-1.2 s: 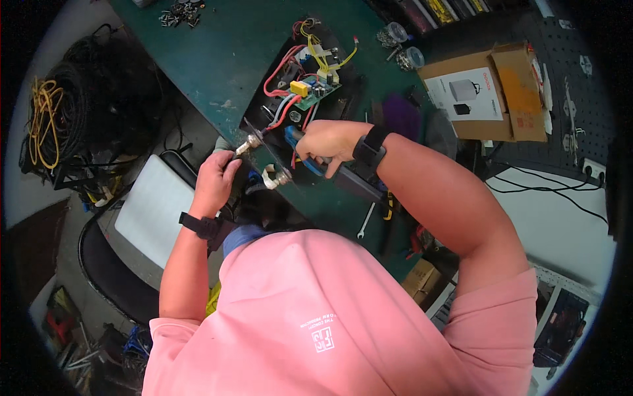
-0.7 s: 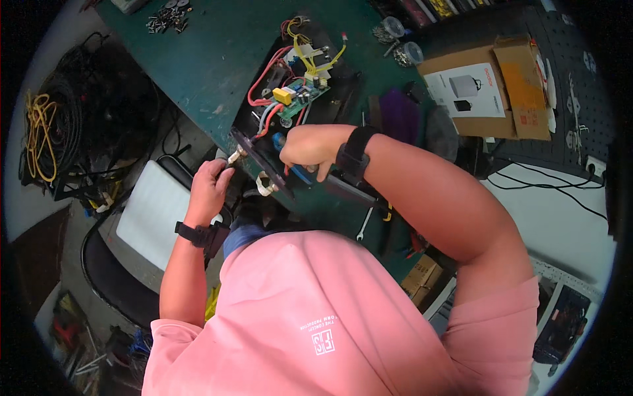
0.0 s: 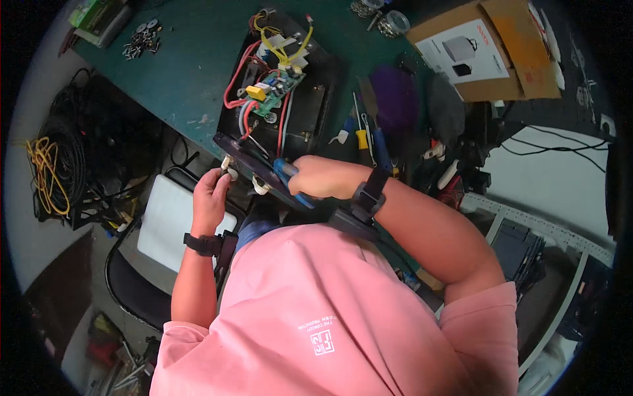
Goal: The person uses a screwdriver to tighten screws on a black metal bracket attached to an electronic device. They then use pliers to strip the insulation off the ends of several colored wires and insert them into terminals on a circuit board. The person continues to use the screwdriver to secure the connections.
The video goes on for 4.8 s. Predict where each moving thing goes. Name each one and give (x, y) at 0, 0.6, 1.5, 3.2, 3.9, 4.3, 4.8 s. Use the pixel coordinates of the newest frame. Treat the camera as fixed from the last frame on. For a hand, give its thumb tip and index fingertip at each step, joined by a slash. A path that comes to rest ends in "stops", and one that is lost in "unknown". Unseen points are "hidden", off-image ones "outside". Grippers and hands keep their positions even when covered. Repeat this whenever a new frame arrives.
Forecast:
blue-handled needle-nose pliers: (281, 168) (279, 156) (284, 159) (282, 140) (286, 162) (283, 163) (282, 188)
left hand: (229, 175)/(231, 177) (227, 176)/(230, 178) (226, 173)/(227, 171) (229, 176)/(229, 179) (228, 183)/(229, 189) (230, 187)/(231, 196) (224, 185)/(226, 192)
right hand: (292, 190)/(298, 191) (292, 180)/(297, 178) (273, 167)/(279, 178) (295, 157)/(299, 144) (288, 172)/(294, 171) (297, 185)/(303, 177) (304, 204)/(305, 197)

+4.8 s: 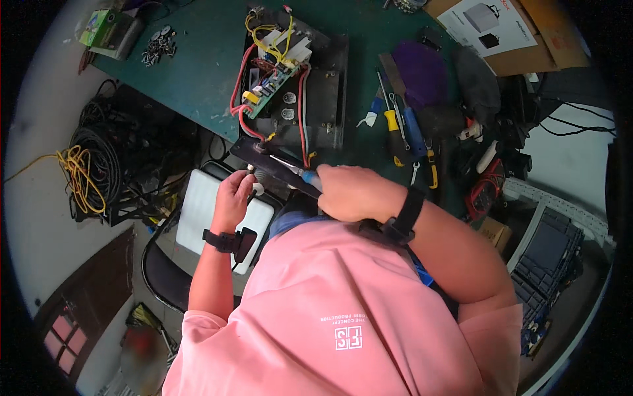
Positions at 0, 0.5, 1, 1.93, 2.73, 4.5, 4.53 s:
blue-handled needle-nose pliers: (307, 175) (306, 159) (301, 150) (290, 123) (300, 117) (352, 88) (350, 87)
black device panel with white terminals: (274, 168) (279, 163) (287, 160) (268, 136) (258, 135) (248, 138) (248, 138)
left hand: (252, 176)/(254, 183) (255, 175)/(259, 183) (259, 178)/(259, 184) (240, 145)/(240, 150) (227, 154)/(233, 159) (231, 140)/(232, 144) (230, 141)/(231, 145)
right hand: (330, 190)/(332, 183) (315, 185)/(326, 182) (308, 167)/(316, 161) (307, 133)/(309, 128) (318, 144)/(320, 131) (356, 112)/(367, 89) (355, 112)/(366, 89)

